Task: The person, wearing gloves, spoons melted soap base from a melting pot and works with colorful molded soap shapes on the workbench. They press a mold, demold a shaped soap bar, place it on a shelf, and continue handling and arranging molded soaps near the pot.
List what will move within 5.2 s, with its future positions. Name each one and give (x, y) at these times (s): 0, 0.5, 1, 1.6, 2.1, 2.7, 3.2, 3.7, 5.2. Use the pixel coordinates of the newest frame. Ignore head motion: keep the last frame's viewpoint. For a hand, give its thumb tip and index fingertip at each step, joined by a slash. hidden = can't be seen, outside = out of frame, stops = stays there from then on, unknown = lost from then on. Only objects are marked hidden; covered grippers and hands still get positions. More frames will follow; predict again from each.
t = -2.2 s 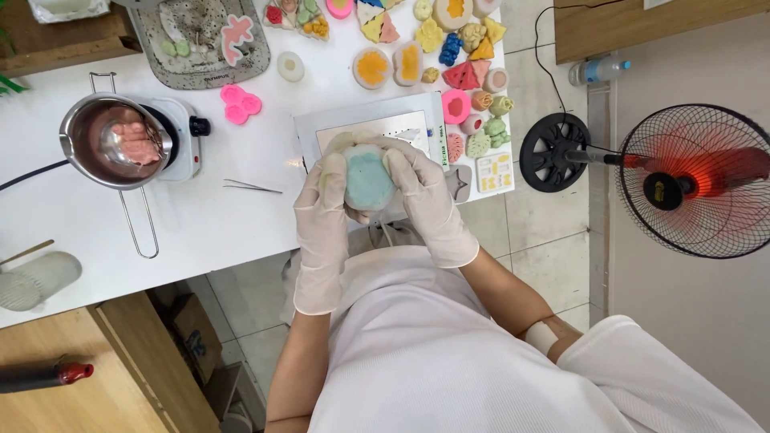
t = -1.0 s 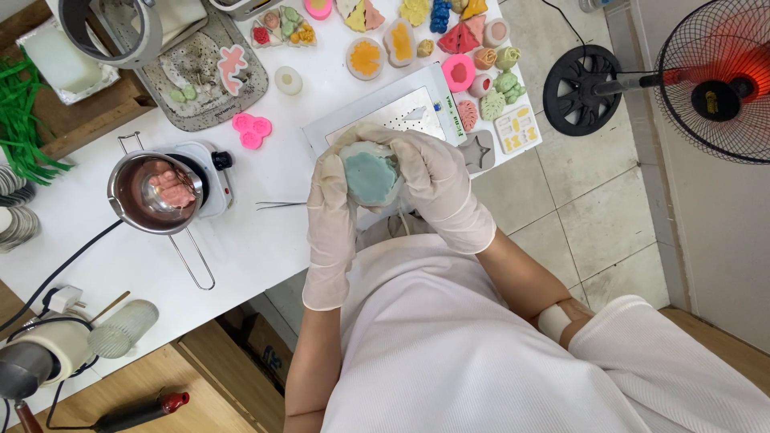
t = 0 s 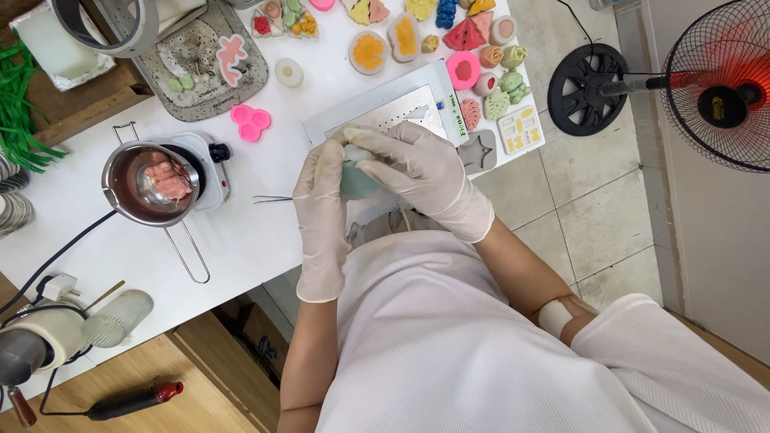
teal flower-shaped soap: (359, 180) (368, 181) (367, 188) (374, 195) (373, 206) (368, 207) (352, 150) (370, 179) (363, 205)
translucent silicone flower mold: (359, 161) (365, 162) (366, 173) (372, 180) (373, 185) (375, 188) (352, 144) (369, 160) (367, 183)
left hand: (331, 148)/(344, 138) (337, 151)/(348, 161) (328, 150)/(349, 166) (330, 156)/(350, 157) (321, 156)/(354, 163) (326, 152)/(356, 173) (315, 149)/(337, 133) (345, 151)/(339, 138) (317, 152)/(351, 153)
right hand: (366, 163)/(357, 132) (374, 156)/(370, 140) (387, 151)/(389, 148) (398, 153)/(398, 155) (404, 161)/(405, 163) (407, 157)/(404, 158) (380, 155)/(382, 122) (376, 175)/(377, 136) (394, 171)/(398, 170)

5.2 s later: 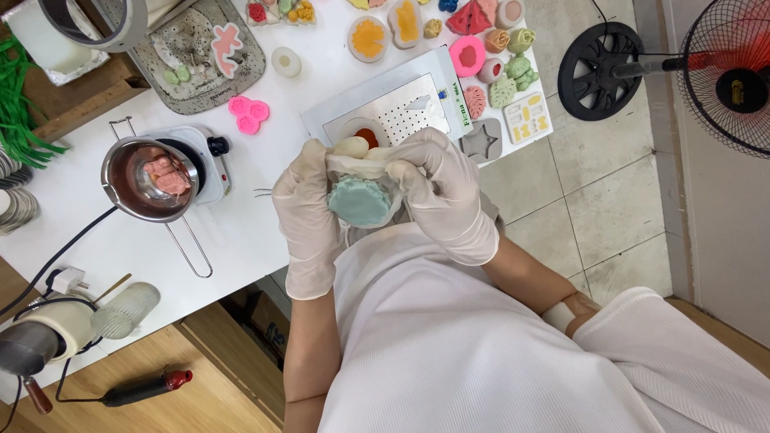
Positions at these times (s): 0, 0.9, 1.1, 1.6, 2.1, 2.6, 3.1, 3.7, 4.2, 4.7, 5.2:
teal flower-shaped soap: (360, 201) (365, 212) (362, 176) (373, 166) (366, 173) (370, 194) (374, 204) (367, 210) (352, 134) (376, 143) (361, 166)
translucent silicone flower mold: (363, 178) (369, 186) (362, 161) (369, 146) (364, 156) (369, 175) (375, 179) (374, 179) (353, 124) (373, 129) (361, 147)
left hand: (311, 148)/(348, 147) (314, 153)/(352, 155) (314, 139)/(346, 135) (328, 148)/(332, 130) (321, 144)/(348, 132) (309, 144)/(349, 143) (308, 143)/(337, 159) (308, 139)/(341, 154) (299, 129)/(322, 110) (333, 131)/(343, 103) (305, 136)/(331, 125)
right hand: (390, 167)/(396, 165) (407, 172)/(408, 173) (384, 140)/(390, 141) (382, 149)/(381, 121) (390, 141)/(392, 133) (405, 146)/(410, 150) (419, 145)/(426, 152) (418, 148)/(426, 155) (370, 154)/(381, 95) (399, 130)/(380, 94) (399, 137)/(387, 117)

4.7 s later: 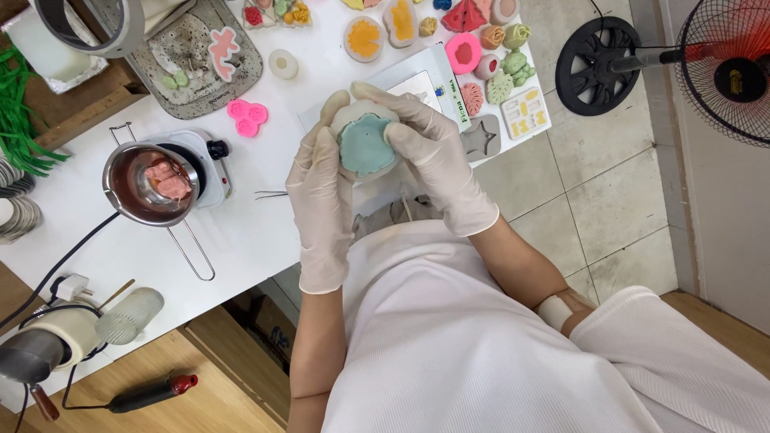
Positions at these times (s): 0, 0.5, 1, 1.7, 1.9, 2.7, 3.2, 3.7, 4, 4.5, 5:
teal flower-shaped soap: (367, 144) (352, 167) (354, 183) (338, 189) (328, 188) (338, 175) (406, 186) (424, 186) (414, 145) (389, 135) (386, 165)
translucent silicone flower mold: (363, 130) (352, 148) (356, 157) (353, 156) (348, 154) (341, 135) (376, 148) (397, 147) (394, 126) (388, 109) (382, 121)
left hand: (324, 134)/(333, 105) (296, 138)/(322, 128) (282, 137)/(317, 137) (296, 149)/(316, 130) (293, 142)/(321, 130) (300, 123)/(320, 111) (330, 138)/(359, 140) (356, 146)/(366, 153) (360, 130)/(368, 119) (339, 104)/(363, 99) (360, 120)/(352, 96)
right hand: (389, 130)/(369, 96) (389, 137)/(375, 118) (405, 147)/(401, 142) (401, 152)/(396, 149) (392, 152)/(384, 148) (378, 123)/(354, 123) (394, 131)/(373, 120) (425, 132)/(403, 117) (442, 102)/(414, 99) (433, 87)/(420, 84) (421, 111)/(414, 109)

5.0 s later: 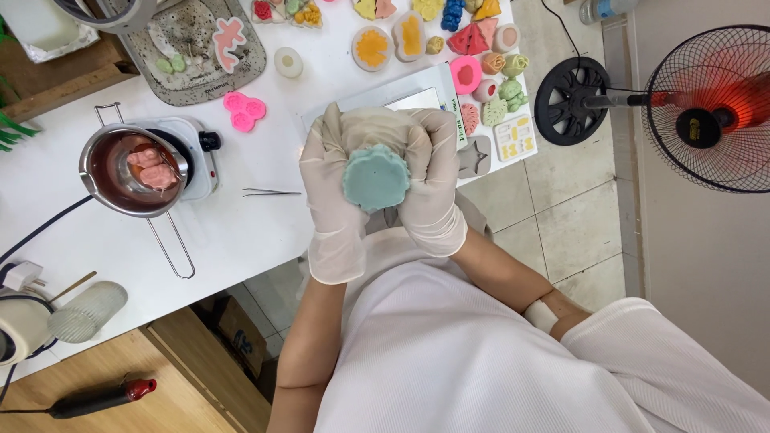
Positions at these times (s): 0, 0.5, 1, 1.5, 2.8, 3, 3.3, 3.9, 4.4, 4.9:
teal flower-shaped soap: (375, 178) (373, 143) (352, 149) (318, 154) (283, 206) (286, 212) (289, 216) (280, 224) (477, 65) (439, 125)
translucent silicone flower mold: (375, 135) (374, 116) (364, 104) (386, 88) (297, 162) (300, 169) (299, 174) (297, 183) (285, 176) (299, 167)
left hand: (353, 131)/(346, 107) (328, 118)/(345, 108) (329, 122)/(346, 103) (279, 120)/(354, 80) (264, 194)/(273, 154) (334, 220)/(251, 161) (340, 226)/(249, 169) (234, 201)/(290, 159) (243, 173)/(258, 123) (269, 152)/(304, 127)
right hand: (415, 129)/(408, 127) (411, 105)/(410, 100) (352, 114)/(373, 82) (408, 48)/(409, 41) (308, 244)/(221, 186) (302, 250)/(232, 196) (297, 253)/(242, 205) (298, 256)/(233, 191) (463, 101)/(478, 18) (432, 151)/(431, 97)

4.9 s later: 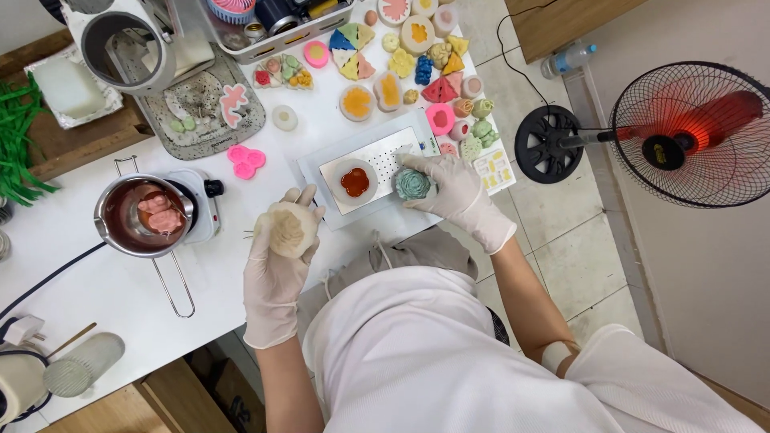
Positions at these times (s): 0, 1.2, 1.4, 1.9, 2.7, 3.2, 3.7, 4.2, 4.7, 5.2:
teal flower-shaped soap: (411, 184) (392, 172) stops
translucent silicone flower mold: (290, 229) (321, 200) (315, 205) (278, 224) (189, 286) (165, 303) (165, 294) (166, 283) (148, 288) (144, 290)
left hand: (264, 218)/(294, 193) (302, 200)/(305, 192) (296, 203)/(301, 197) (267, 220)/(274, 210) (172, 292)/(182, 274) (140, 317)/(152, 293) (160, 298)/(154, 285) (145, 289)/(146, 281) (135, 288)/(148, 280) (135, 292)/(143, 281)
right hand: (408, 207)/(402, 162) (332, 211)/(332, 190) (329, 216)/(329, 193) (294, 227)/(289, 203) (204, 290)/(197, 272) (176, 297)/(174, 288) (172, 291)/(171, 280) (178, 266)/(182, 259) (154, 295)/(152, 276) (144, 301)/(145, 281)

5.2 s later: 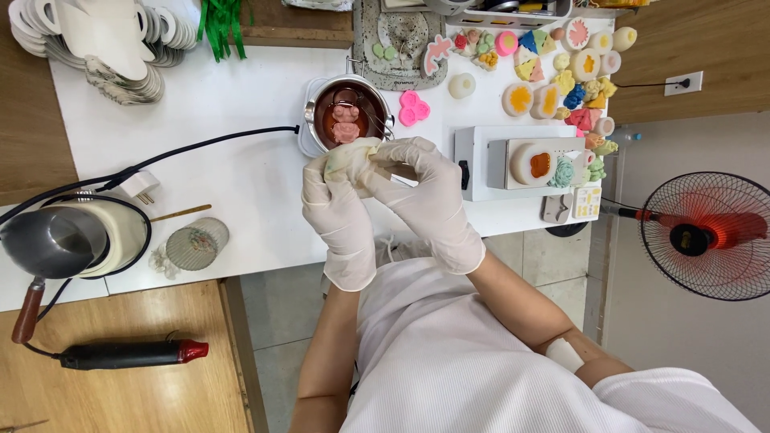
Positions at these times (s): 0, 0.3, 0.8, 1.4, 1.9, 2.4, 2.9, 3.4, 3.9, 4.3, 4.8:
translucent silicone flower mold: (355, 165) (362, 168) (360, 161) (296, 162) (304, 138) (395, 139) (459, 162) (409, 149) (276, 153) (311, 139) (329, 125)
metal spoon: (368, 108) (368, 108) (368, 108) (361, 102) (362, 104) (386, 101) (386, 101) (386, 101) (352, 116) (368, 105) hidden
left hand: (334, 163)/(340, 157) (346, 171)/(346, 158) (342, 166)/(339, 150) (270, 162)/(271, 159) (298, 148)/(276, 130) (361, 138)/(362, 133) (424, 158)/(427, 145) (388, 142)/(382, 141) (269, 165)/(245, 154) (296, 143)/(280, 116) (305, 137)/(299, 130)
right hand: (366, 175)/(375, 157) (374, 172)/(380, 165) (377, 160)/(385, 160) (371, 119)/(362, 103) (373, 121)/(367, 105) (416, 149)/(426, 123) (461, 168)/(473, 141) (425, 135)/(424, 128) (352, 118)/(352, 117) (350, 151)/(348, 131) (361, 147)/(366, 128)

